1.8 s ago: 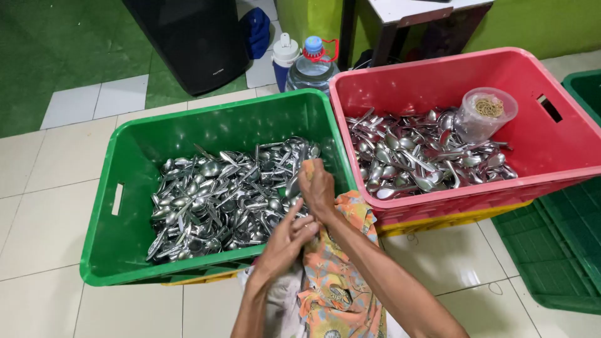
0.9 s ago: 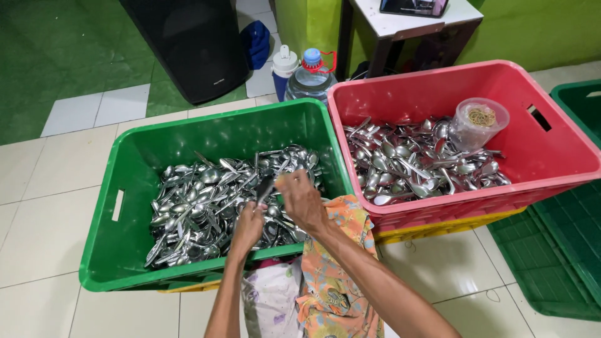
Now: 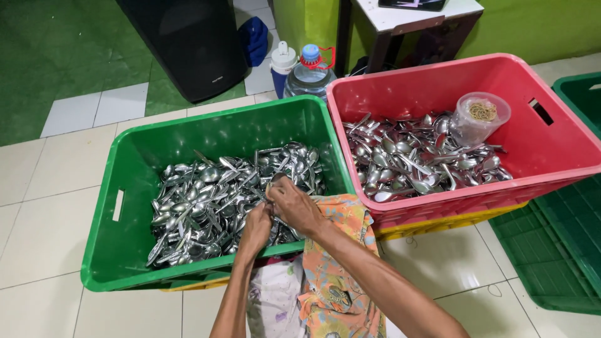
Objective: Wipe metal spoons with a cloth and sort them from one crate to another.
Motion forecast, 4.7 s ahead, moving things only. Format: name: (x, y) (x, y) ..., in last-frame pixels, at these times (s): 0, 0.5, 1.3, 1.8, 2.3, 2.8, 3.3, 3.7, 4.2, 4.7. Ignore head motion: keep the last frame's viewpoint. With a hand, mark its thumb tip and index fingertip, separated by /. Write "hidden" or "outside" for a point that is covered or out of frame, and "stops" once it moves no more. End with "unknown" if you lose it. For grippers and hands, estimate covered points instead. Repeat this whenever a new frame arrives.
metal spoon: (273, 188) (271, 189) (273, 188) (269, 193) (271, 188) (275, 189) (273, 199) (270, 205) (283, 198) (284, 184)
left hand: (266, 206)/(273, 214) (262, 206)/(273, 214) (259, 202)/(267, 216) (269, 206)/(275, 220) (257, 204)/(269, 214) (259, 204)/(270, 214) (269, 206)/(271, 215) (272, 211)/(274, 202) (280, 212)/(277, 211) (278, 210)/(271, 197)
right hand: (275, 205)/(272, 196) (282, 186)/(281, 179) (279, 195)/(277, 190) (280, 202)/(273, 186) (281, 194)/(278, 185) (295, 173)/(292, 167) (278, 189)/(273, 180) (272, 200)/(271, 196) (295, 180)/(291, 184) (282, 191)/(286, 202)

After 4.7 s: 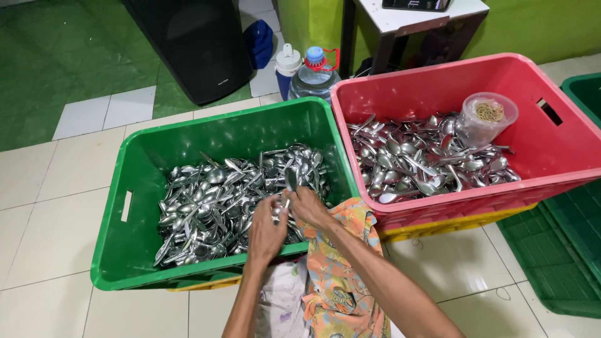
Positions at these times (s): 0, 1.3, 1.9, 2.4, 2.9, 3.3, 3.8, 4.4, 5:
metal spoon: (289, 184) (268, 198) (277, 197) (283, 203) (285, 196) (263, 190) hidden hidden hidden
left hand: (283, 210)/(276, 197) (261, 198)/(277, 209) (263, 207)/(269, 206) (276, 211)/(278, 214) (274, 205)/(279, 219) (257, 205)/(267, 220) (273, 181)/(268, 173) (286, 167)/(303, 182) (289, 185)/(276, 178)
right hand: (287, 191)/(291, 202) (270, 206)/(275, 203) (312, 171)/(311, 175) (290, 180)/(288, 176) (306, 178)/(297, 183) (277, 234)/(289, 241) (282, 242)/(288, 243) (289, 188)/(289, 176) (294, 180)/(291, 180)

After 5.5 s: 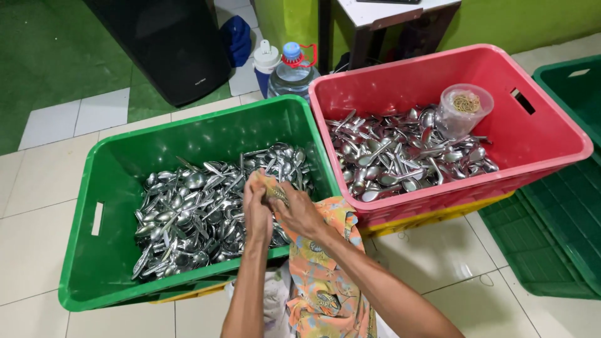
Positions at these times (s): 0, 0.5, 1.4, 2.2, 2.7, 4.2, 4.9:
orange patterned cloth: (324, 263) (318, 250) (300, 223) (316, 235) (304, 259) (313, 258) (310, 264)
left hand: (263, 185)/(262, 171) (257, 184)/(261, 178) (227, 195)/(234, 188) (309, 219)/(293, 219) (258, 196)/(274, 180) (260, 188)/(259, 187) (253, 180)/(268, 173)
right hand: (272, 201)/(270, 187) (292, 195)/(295, 194) (332, 121)/(335, 140) (301, 128)/(289, 139) (273, 201)/(274, 175) (292, 200)/(292, 188) (272, 204)/(265, 191)

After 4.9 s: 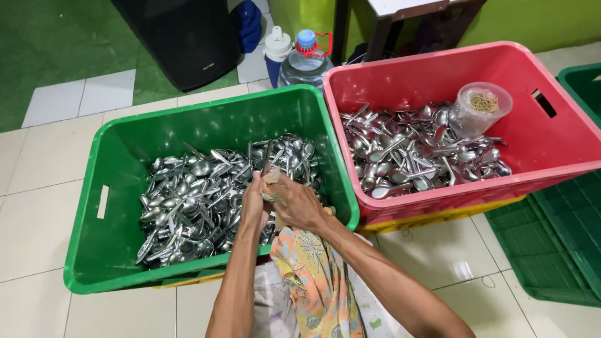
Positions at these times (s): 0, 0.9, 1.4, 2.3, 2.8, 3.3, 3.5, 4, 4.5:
metal spoon: (267, 164) (279, 193) (281, 192) (265, 196) (274, 192) (287, 197) (294, 191) hidden hidden
left hand: (257, 173)/(273, 166) (268, 191)/(280, 199) (270, 193)/(281, 204) (278, 199)/(276, 189) (278, 199)/(277, 188) (291, 205)/(290, 193) (291, 203)/(288, 193) (261, 189)/(265, 190) (264, 191)/(273, 195)
right hand: (277, 199)/(270, 185) (293, 178)/(297, 163) (298, 171)/(306, 158) (279, 192)/(272, 172) (283, 184)/(284, 161) (292, 182)/(288, 185) (289, 189)/(285, 192) (271, 190)/(268, 165) (278, 185)/(276, 170)

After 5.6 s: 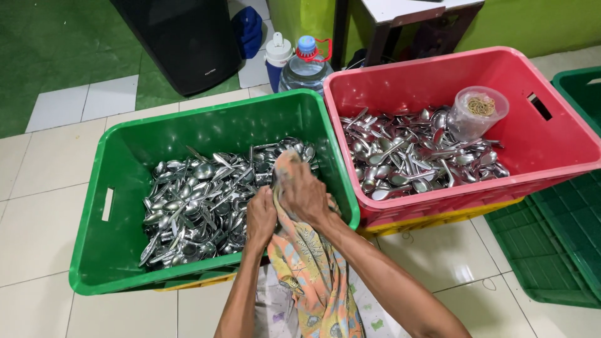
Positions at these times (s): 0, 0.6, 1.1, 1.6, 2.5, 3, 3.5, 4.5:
left hand: (266, 191)/(269, 196) (273, 192)/(275, 198) (278, 188)/(290, 194) (299, 202)/(291, 218) (292, 202)/(291, 203) (294, 205)/(287, 205) (294, 202)/(286, 215) (267, 182)/(262, 160)
right hand: (282, 180)/(291, 163) (302, 165)/(310, 162) (294, 164)/(299, 154) (295, 166)/(306, 162) (295, 166)/(307, 164) (297, 166)/(308, 165) (296, 165)/(310, 166) (281, 194)/(285, 175)

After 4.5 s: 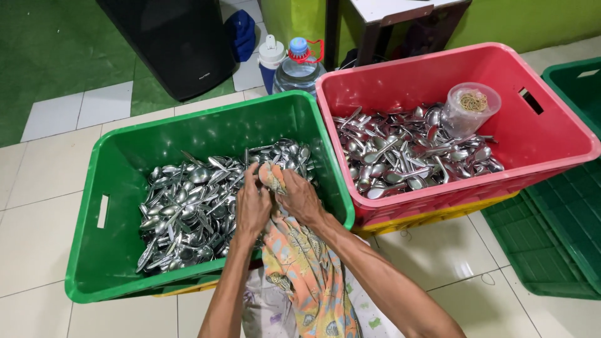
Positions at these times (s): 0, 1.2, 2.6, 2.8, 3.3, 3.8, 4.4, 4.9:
metal spoon: hidden (240, 180) (254, 190) (257, 194) (262, 203) (254, 198) (257, 202) (249, 197)
left hand: (262, 184)/(256, 162) (234, 185)/(237, 183) (245, 195)/(249, 190) (247, 194)/(251, 192) (252, 197)/(262, 204) (257, 200)/(261, 200) (247, 200)/(259, 202) (242, 197)/(251, 191)
right hand: (277, 195)/(280, 176) (272, 199)/(262, 188) (270, 208)/(279, 188) (273, 205)/(276, 187) (283, 200)/(278, 180) (273, 203)/(264, 177) (281, 201)/(273, 194) (273, 194)/(262, 182)

